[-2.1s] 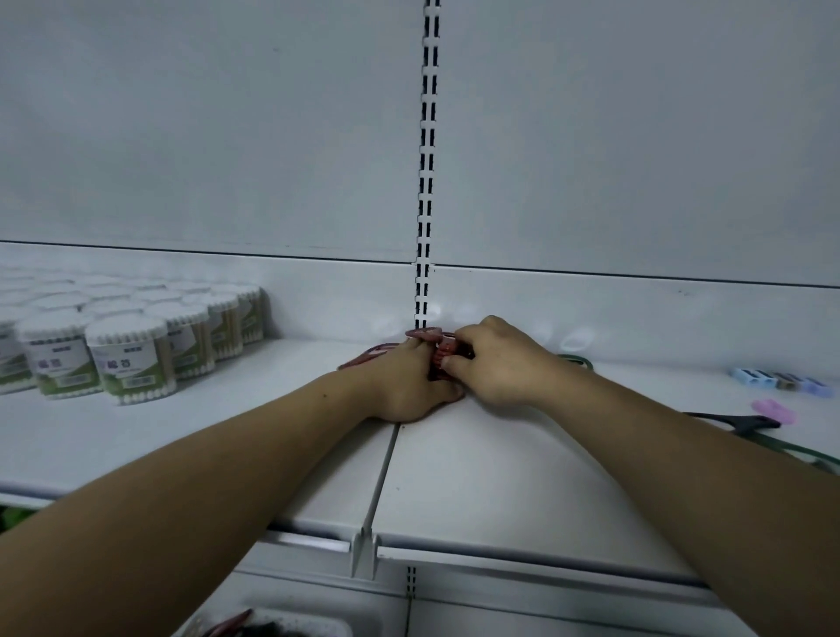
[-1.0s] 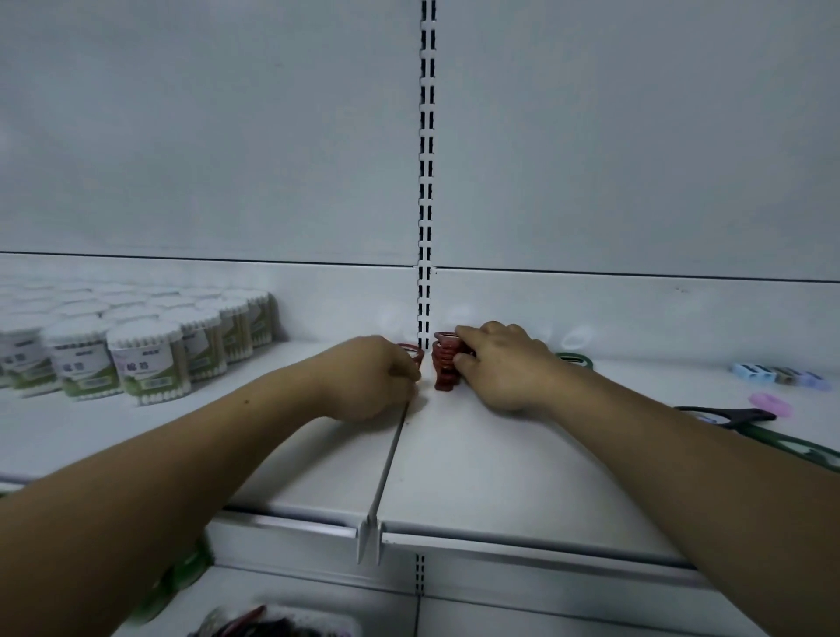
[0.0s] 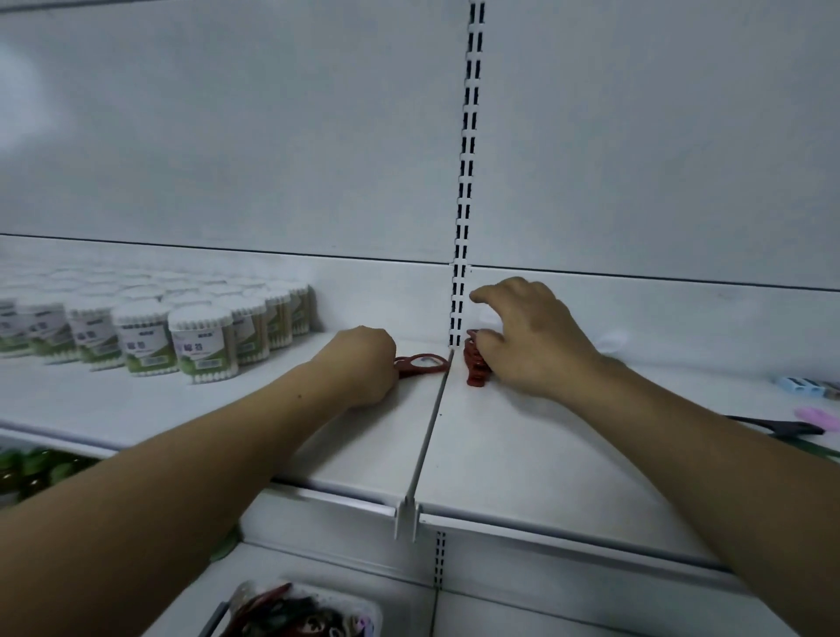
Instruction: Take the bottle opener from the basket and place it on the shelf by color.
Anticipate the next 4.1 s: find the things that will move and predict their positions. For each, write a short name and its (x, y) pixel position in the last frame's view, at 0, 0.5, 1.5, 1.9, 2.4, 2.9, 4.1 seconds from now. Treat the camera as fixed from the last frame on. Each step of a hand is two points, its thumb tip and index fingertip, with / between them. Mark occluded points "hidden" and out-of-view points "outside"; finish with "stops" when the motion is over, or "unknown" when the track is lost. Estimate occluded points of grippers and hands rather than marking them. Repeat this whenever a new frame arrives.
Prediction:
red bottle opener: (417, 366) (386, 411) (410, 446) (414, 434) (470, 420) (478, 417) (471, 413)
red bottle opener: (423, 361) (403, 401) (476, 419) (470, 425) (479, 425) stops
left hand: (388, 360)/(381, 365) (385, 432)/(397, 419) (389, 490)/(402, 473) (386, 451)/(390, 443) (463, 442)/(478, 426) (475, 438)/(489, 432) (768, 490)/(703, 410)
right hand: (480, 322)/(468, 286) (401, 425)/(390, 397) (476, 439)/(460, 412) (473, 445)/(453, 424) (497, 433)/(475, 397) (497, 429)/(474, 390) (763, 403)/(740, 372)

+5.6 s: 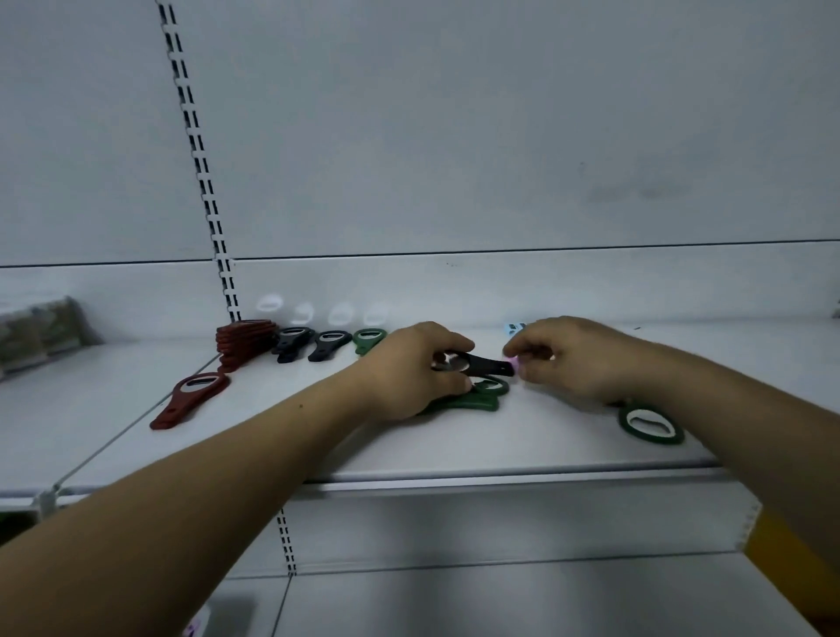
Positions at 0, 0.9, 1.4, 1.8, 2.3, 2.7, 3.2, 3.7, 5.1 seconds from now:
black bottle opener: (475, 365) (389, 369) (378, 410) stops
green bottle opener: hidden (438, 396) (446, 357) (417, 345) (413, 350) (410, 355) (408, 357) hidden hidden
green bottle opener: hidden (471, 379) (471, 379) (458, 378) (470, 325) (416, 347) (406, 352) hidden hidden
green bottle opener: hidden hidden (456, 403) (456, 403) (456, 403) (456, 403) (458, 359) (403, 352) hidden
green bottle opener: hidden hidden hidden hidden (530, 391) (530, 391) (530, 391) (530, 391) (442, 342)
pink pencil sharpener: (514, 365) hidden hidden hidden (469, 364) stops
left hand: (473, 377)/(475, 340) (388, 373)/(397, 343) (415, 362)/(408, 323) (399, 339)/(410, 334) (409, 348)/(417, 330) (417, 352)/(423, 333) (393, 360)/(410, 336) (402, 355)/(417, 320) (436, 338)/(441, 321)
right hand: (515, 364)/(499, 357) (467, 394)/(461, 370) (463, 342)/(462, 356) (456, 387)/(460, 381) (446, 308)/(461, 315) (430, 331)/(443, 331) (462, 375)/(472, 375) (423, 348)/(412, 337) (445, 360)/(436, 323)

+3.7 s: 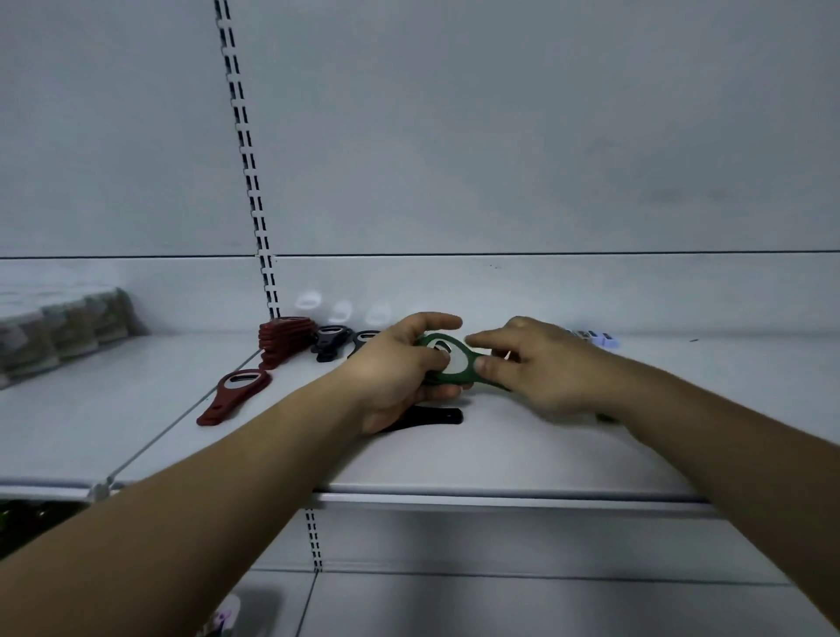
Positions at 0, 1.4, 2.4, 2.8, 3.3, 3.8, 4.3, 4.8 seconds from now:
green bottle opener: (605, 418) (506, 353) hidden hidden hidden hidden hidden hidden
green bottle opener: hidden hidden (484, 337) (446, 339) (396, 356) (380, 356) (379, 323) (406, 334)
left hand: (448, 360)/(465, 324) (485, 344)/(490, 327) (459, 311)/(468, 319) (432, 331)/(443, 309) (391, 329)/(402, 346) (358, 351)/(359, 343) (336, 398)/(328, 352) (381, 403)/(362, 382)
right hand: (471, 355)/(457, 342) (495, 369)/(485, 328) (497, 328)/(508, 322) (462, 354)/(452, 301) (407, 348)/(389, 347) (381, 361)/(357, 337) (394, 317)/(407, 327) (415, 341)/(424, 343)

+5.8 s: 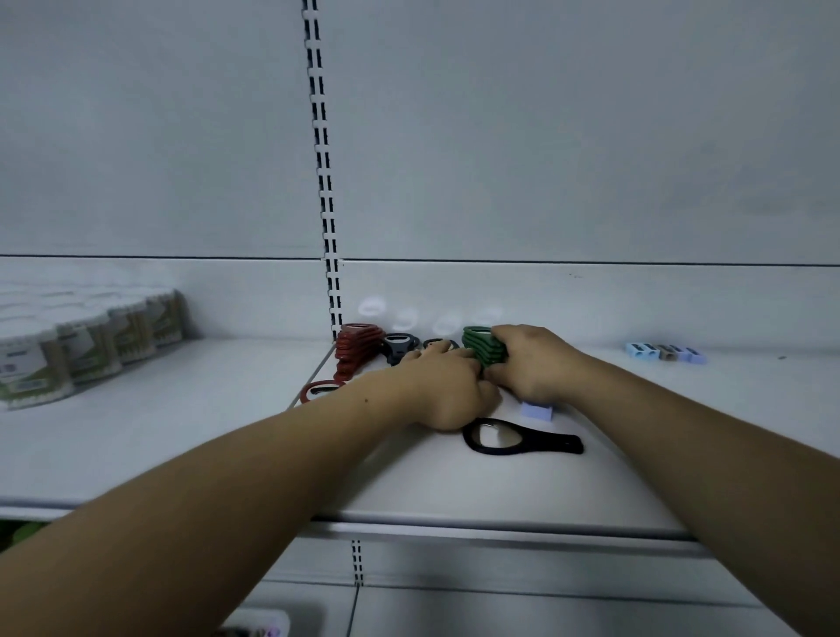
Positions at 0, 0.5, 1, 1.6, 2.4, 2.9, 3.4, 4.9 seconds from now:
pink pencil sharpener: (635, 401) (635, 401) (635, 401) (635, 401) (635, 401) (674, 382) (705, 415) (677, 380)
purple pencil sharpener: (537, 411) (537, 411) (537, 411) (537, 411) (687, 403) (750, 392) (814, 421) (699, 350)
left hand: (494, 383)/(478, 378) (480, 384)/(479, 366) (482, 381)/(478, 366) (468, 379)/(459, 385) (609, 409)/(614, 366) (681, 385)/(692, 383) (728, 418)/(727, 401) (653, 357)/(645, 337)
right hand: (483, 367)/(488, 349) (482, 366)/(491, 355) (486, 364)/(482, 346) (515, 350)/(523, 324) (681, 403)/(662, 401) (735, 405)/(737, 393) (798, 432)/(825, 422) (685, 357)/(667, 349)

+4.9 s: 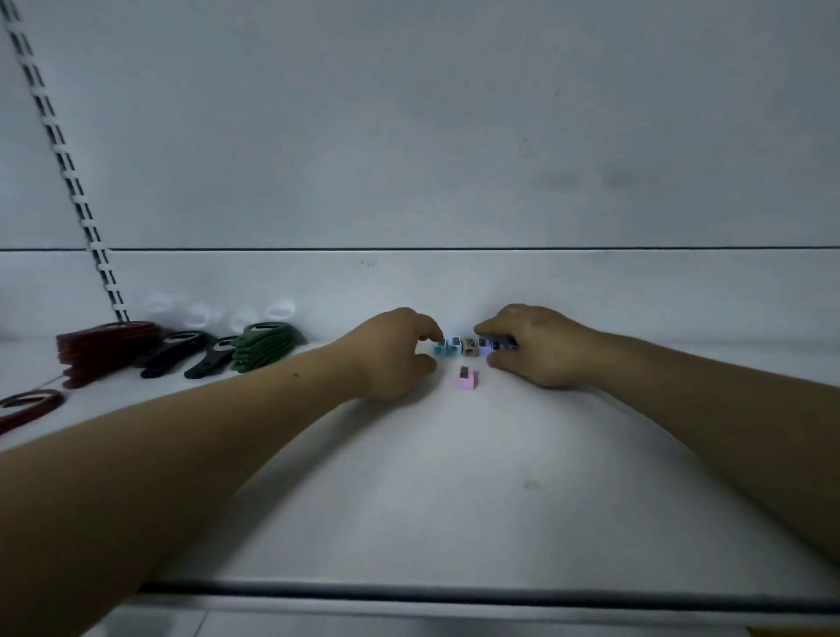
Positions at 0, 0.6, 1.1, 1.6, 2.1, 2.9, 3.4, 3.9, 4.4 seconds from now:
pink pencil sharpener: (466, 378) (466, 378) (466, 378) (466, 378) (466, 378) (466, 378) (490, 373) (540, 372) (527, 379)
pair of blue pencil sharpeners: (446, 348) (457, 348) (428, 349) (441, 351) hidden hidden (426, 347) (441, 346) (432, 349)
pair of purple pencil sharpeners: (488, 347) (494, 348) (525, 347) (529, 347) (534, 348) hidden hidden (544, 345) (544, 345)
left hand: (433, 354)/(442, 330) (450, 342)/(457, 336) (415, 349)/(433, 337) (441, 348)/(440, 339) (446, 334)/(462, 329) (433, 323)/(462, 305) (427, 348)/(440, 322) (438, 341)/(439, 318) (489, 410)/(461, 403)
right hand: (483, 352)/(478, 343) (486, 346)/(480, 341) (518, 346)/(519, 343) (466, 348)/(453, 347) (527, 353)/(521, 347) (488, 344)/(480, 326) (485, 379)/(486, 375) (538, 374)/(541, 370) (526, 379)/(528, 381)

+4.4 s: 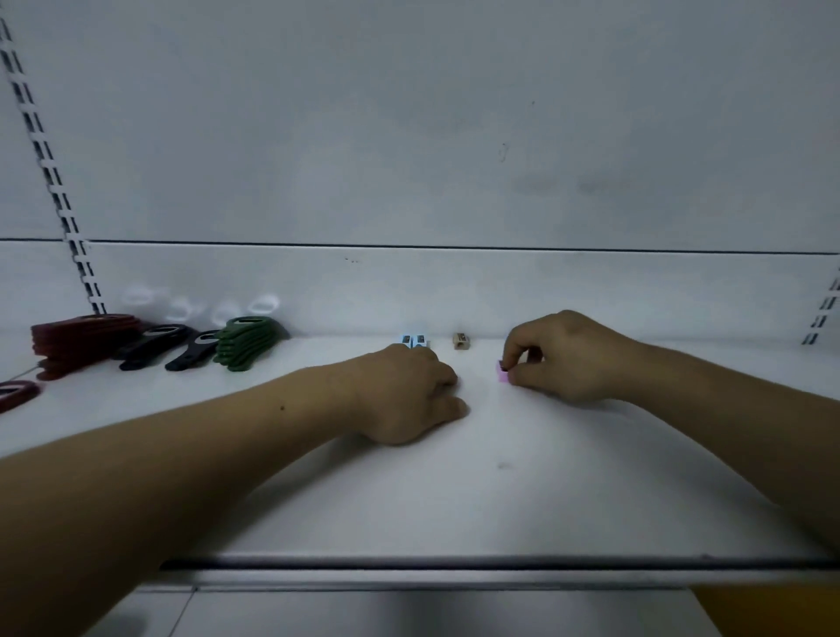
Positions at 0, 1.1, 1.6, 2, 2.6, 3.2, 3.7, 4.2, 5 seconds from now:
beige pencil sharpener: (461, 340) (462, 340) (454, 348) (571, 371) (577, 339) (579, 340) hidden hidden (577, 340)
left hand: (467, 400)/(441, 394) (441, 359)/(420, 348) (440, 359)/(421, 346) (468, 362)/(451, 344) (530, 360)/(522, 316) (576, 369)/(549, 337) (459, 372)/(433, 339) (504, 365)/(475, 336) (490, 367)/(462, 326)
right hand: (503, 371)/(504, 372) (467, 337)/(458, 333) (455, 348)/(450, 346) (572, 375)/(579, 376) (592, 339)/(572, 333) (603, 340)/(601, 336) (530, 333)/(513, 315) (510, 346)/(495, 341) (586, 321)/(566, 316)

